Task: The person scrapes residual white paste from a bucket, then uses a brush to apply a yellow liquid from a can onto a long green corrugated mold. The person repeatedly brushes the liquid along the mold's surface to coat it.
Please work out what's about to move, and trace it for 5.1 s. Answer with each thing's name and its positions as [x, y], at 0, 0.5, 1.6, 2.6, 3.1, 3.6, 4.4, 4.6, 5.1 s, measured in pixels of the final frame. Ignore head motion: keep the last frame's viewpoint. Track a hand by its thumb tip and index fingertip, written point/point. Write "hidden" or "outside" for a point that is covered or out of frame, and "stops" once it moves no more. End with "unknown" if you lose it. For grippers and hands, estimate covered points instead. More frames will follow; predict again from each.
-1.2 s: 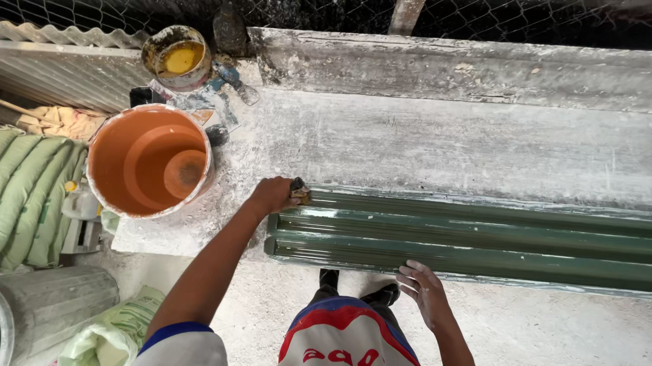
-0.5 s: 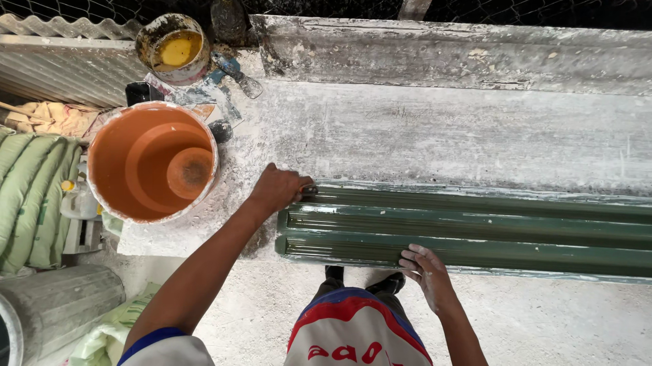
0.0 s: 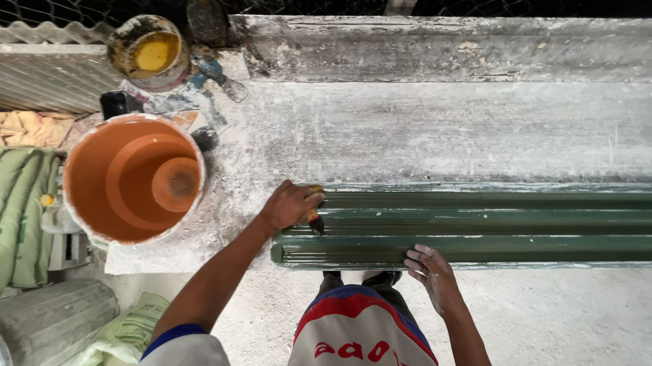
paintbrush with black-tipped handle: [315, 210] [441, 220] outside outside outside outside outside outside [603, 212]
left hand: [312, 209]/[323, 197] [434, 219]/[451, 208] outside outside outside outside outside outside [595, 215]/[592, 210]
right hand: [425, 254]/[417, 247] [477, 287]/[467, 276] outside outside outside outside outside outside outside/[631, 229]

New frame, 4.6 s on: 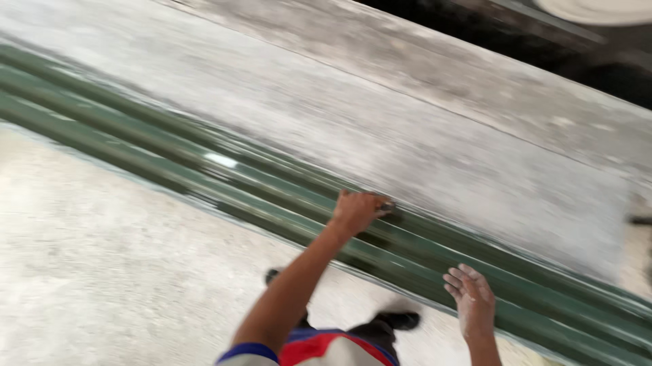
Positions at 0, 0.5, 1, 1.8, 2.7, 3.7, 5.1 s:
paintbrush with black-tipped handle: [382, 207] [276, 157] [143, 84] [21, 12] outside outside outside
left hand: [384, 212]/[387, 202] [266, 156]/[272, 154] [132, 82]/[141, 76] [17, 10]/[18, 11] outside outside outside
right hand: [466, 276]/[461, 267] [319, 200]/[319, 198] [184, 120]/[189, 121] [90, 82]/[102, 83] [75, 78]/[89, 79] [72, 75]/[85, 76] outside

